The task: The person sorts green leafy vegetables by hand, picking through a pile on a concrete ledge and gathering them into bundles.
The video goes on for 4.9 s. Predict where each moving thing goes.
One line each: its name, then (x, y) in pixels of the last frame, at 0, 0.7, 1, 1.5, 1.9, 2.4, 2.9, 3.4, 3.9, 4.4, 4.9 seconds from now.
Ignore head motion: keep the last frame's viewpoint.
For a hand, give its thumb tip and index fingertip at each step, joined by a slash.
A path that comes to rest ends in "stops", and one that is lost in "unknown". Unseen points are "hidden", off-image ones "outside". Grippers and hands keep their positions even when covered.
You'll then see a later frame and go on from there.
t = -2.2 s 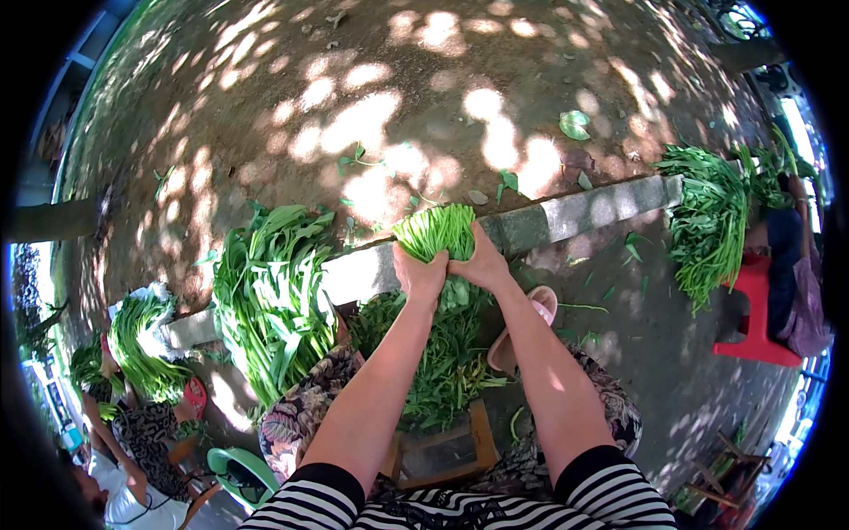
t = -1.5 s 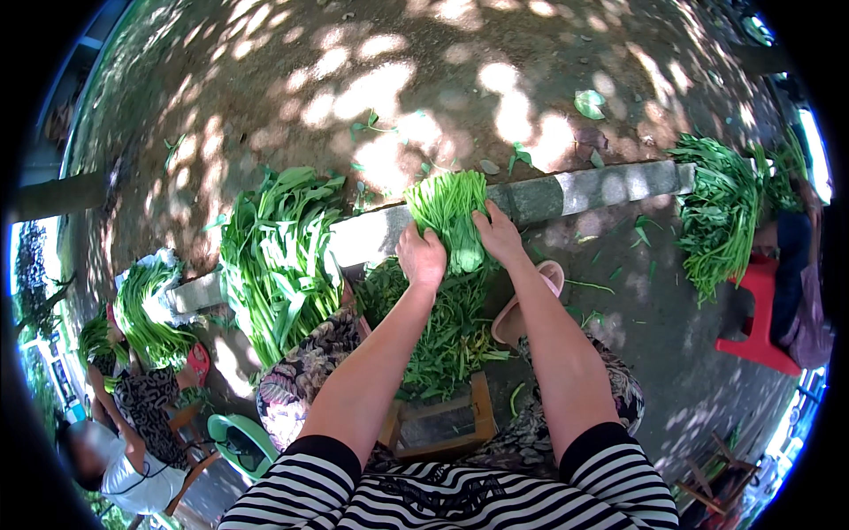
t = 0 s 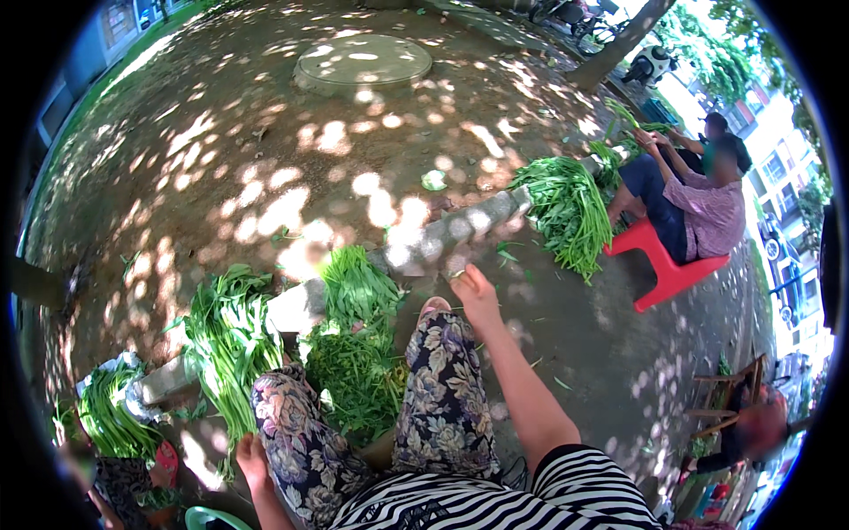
left hand: (255, 438)/(252, 432) (293, 452)/(289, 449) (291, 444)/(288, 441) (262, 412)/(244, 411) (269, 412)/(249, 409) (265, 410)/(250, 409) (254, 407)/(240, 405) (268, 407)/(249, 405) (265, 411)/(251, 411) (266, 410)/(253, 412) (270, 405)/(249, 404)
right hand: (453, 280)/(464, 266) (343, 395)/(341, 386) (364, 416)/(356, 410) (360, 429)/(352, 422) (348, 422)/(338, 425) (354, 417)/(345, 418) (353, 433)/(348, 422) (353, 431)/(349, 424) stops

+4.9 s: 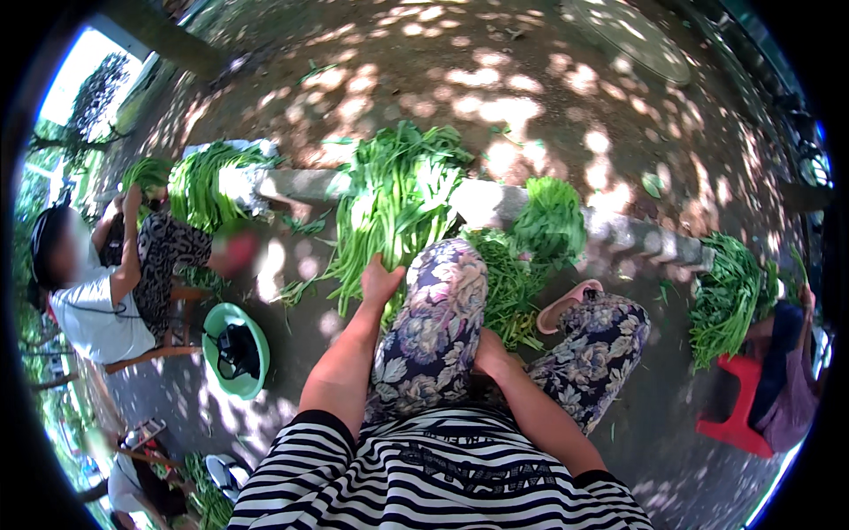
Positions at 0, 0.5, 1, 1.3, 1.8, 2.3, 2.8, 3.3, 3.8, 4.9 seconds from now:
left hand: (401, 268)/(378, 253) (384, 316)/(372, 297) (364, 410)/(355, 396) (367, 480)/(365, 472) (367, 413)/(364, 408) (360, 419)/(357, 413) (396, 282)/(390, 275) (404, 258)/(393, 253) (390, 243)/(392, 240) (432, 203)/(424, 192)
right hand: (458, 344)/(461, 340) (459, 339)/(458, 328) (469, 317)/(450, 321) (461, 343)/(458, 333) (456, 343)/(454, 335) (460, 343)/(457, 336) (460, 335)/(452, 332) (468, 336)/(459, 334) (473, 325)/(458, 323) (471, 355)/(469, 350)

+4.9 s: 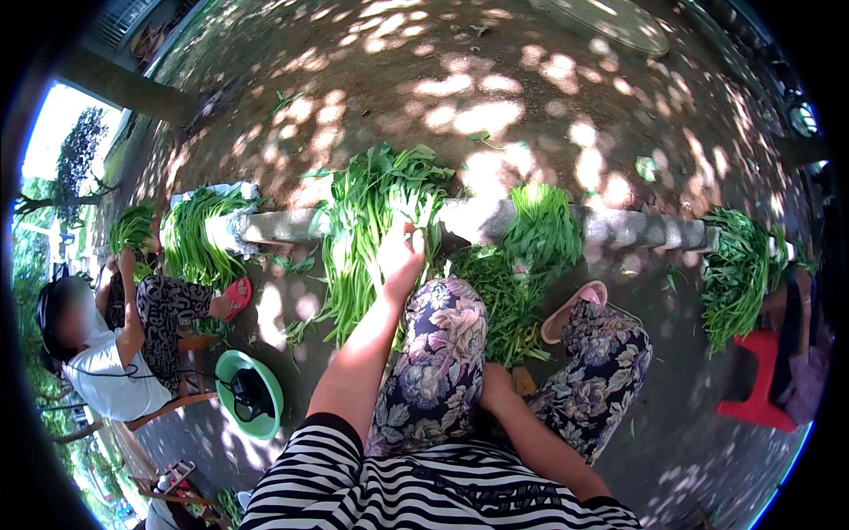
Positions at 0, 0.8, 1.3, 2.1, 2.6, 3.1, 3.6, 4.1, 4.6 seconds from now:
single long green stalk: hidden hidden (389, 234) (315, 261) (287, 254) (355, 180) hidden hidden hidden
left hand: (418, 234)/(409, 224) (410, 230)/(408, 231) (391, 238)/(393, 234) (310, 263)/(313, 260) (278, 242)/(280, 243) (354, 182)/(345, 189) (407, 271)/(407, 246) (413, 293)/(416, 281) (383, 340)/(386, 328)
right hand: (477, 383)/(474, 378) (473, 383)/(476, 376) (478, 387)/(479, 375) (471, 373)/(475, 369) (469, 366)/(473, 363) (467, 373)/(471, 373) (469, 375)/(467, 374) (470, 377)/(468, 374) (467, 370)/(466, 365)

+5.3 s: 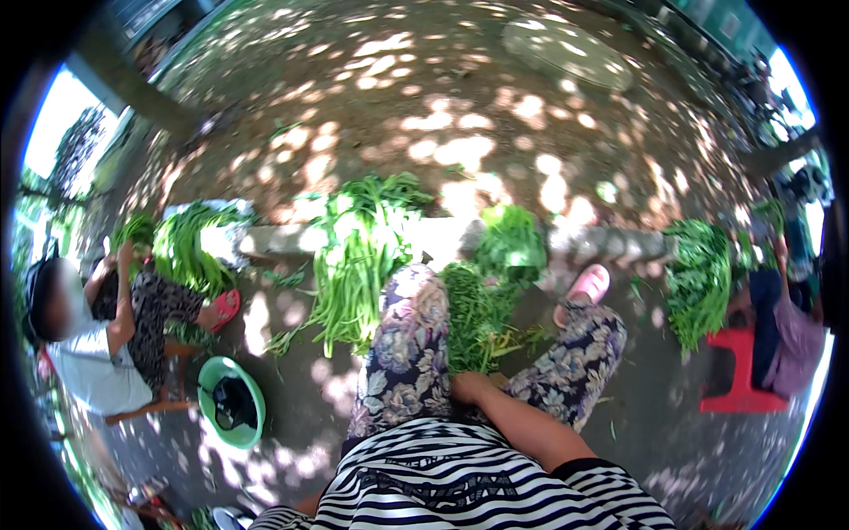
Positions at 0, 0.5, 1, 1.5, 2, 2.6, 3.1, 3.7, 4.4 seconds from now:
left hand: (355, 442)/(359, 441) (381, 473)/(386, 470) (367, 468)/(381, 465) (381, 455)/(376, 437) (370, 421)/(381, 419) (367, 395)/(387, 392) (362, 375)/(360, 373) (382, 300)/(362, 292) (366, 293)/(353, 291)
right hand: (451, 390)/(457, 389) (455, 402)/(458, 396) (455, 389)/(449, 371) (443, 374)/(435, 366) (458, 350)/(440, 353) (452, 383)/(445, 368) (446, 357)/(433, 358) (440, 372)/(441, 363) (433, 371)/(432, 369)

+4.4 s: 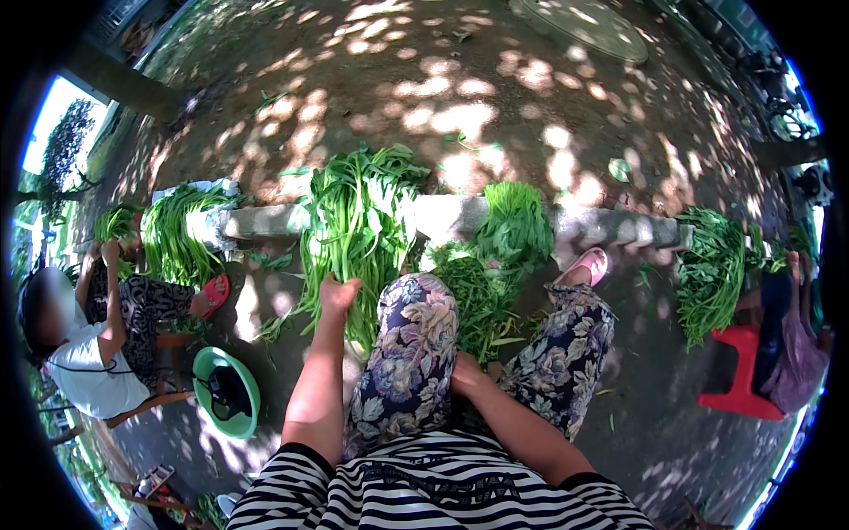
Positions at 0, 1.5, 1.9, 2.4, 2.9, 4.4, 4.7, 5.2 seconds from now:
bunch of long leafy stalks: (342, 258) (313, 237) (315, 229) (348, 249) (340, 247) (356, 254) (359, 252) (385, 256)
left hand: (360, 281)/(346, 277) (326, 251)/(326, 242) (329, 248)/(321, 233) (365, 284)/(351, 278) (354, 273)/(352, 260) (327, 295)/(329, 292) (330, 284)/(329, 282) (348, 271)/(346, 266)
right hand: (432, 366)/(431, 362) (442, 354)/(436, 352) (446, 354)/(440, 351) (451, 360)/(450, 348) (401, 238)/(400, 231) (345, 260)/(350, 261) (354, 251)/(356, 249) (379, 247)/(382, 252)

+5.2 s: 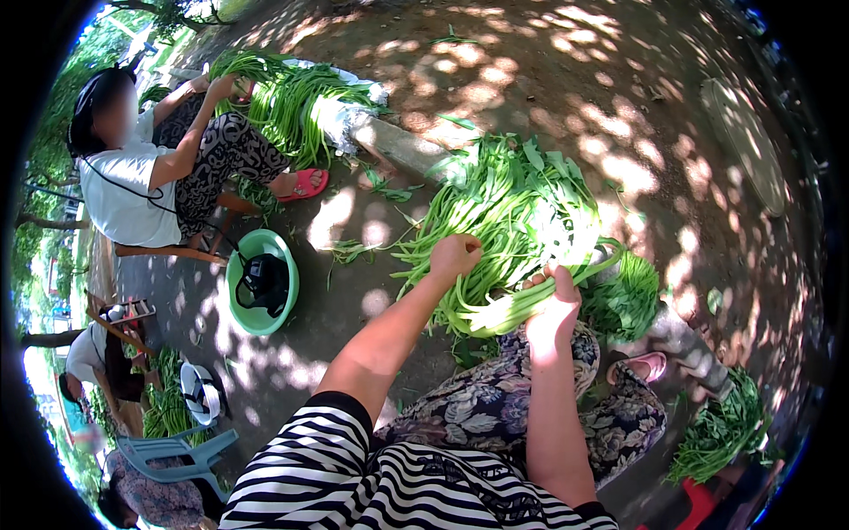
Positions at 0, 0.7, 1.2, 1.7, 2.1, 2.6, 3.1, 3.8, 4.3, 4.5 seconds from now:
bunch of long leafy stalks: (553, 276) (558, 277) (542, 272) (531, 274) (542, 263) (559, 259) (571, 273) (577, 281) (556, 290) (552, 289)
left hand: (479, 252)/(477, 245) (498, 231)/(495, 231) (494, 242)/(495, 237) (509, 288)/(517, 277) (515, 289)/(512, 281) (471, 280)/(468, 273) (474, 270)/(470, 253) (463, 267)/(460, 247) (491, 269)/(485, 250) (494, 269)/(482, 255)
right hand: (557, 265)/(550, 269) (554, 265)/(550, 270) (535, 260)/(533, 264) (529, 262)/(525, 261) (537, 248)/(534, 252) (547, 246)/(550, 251) (560, 258)/(558, 269) (564, 269)/(566, 273) (559, 270)/(555, 278) (556, 269)/(552, 273)

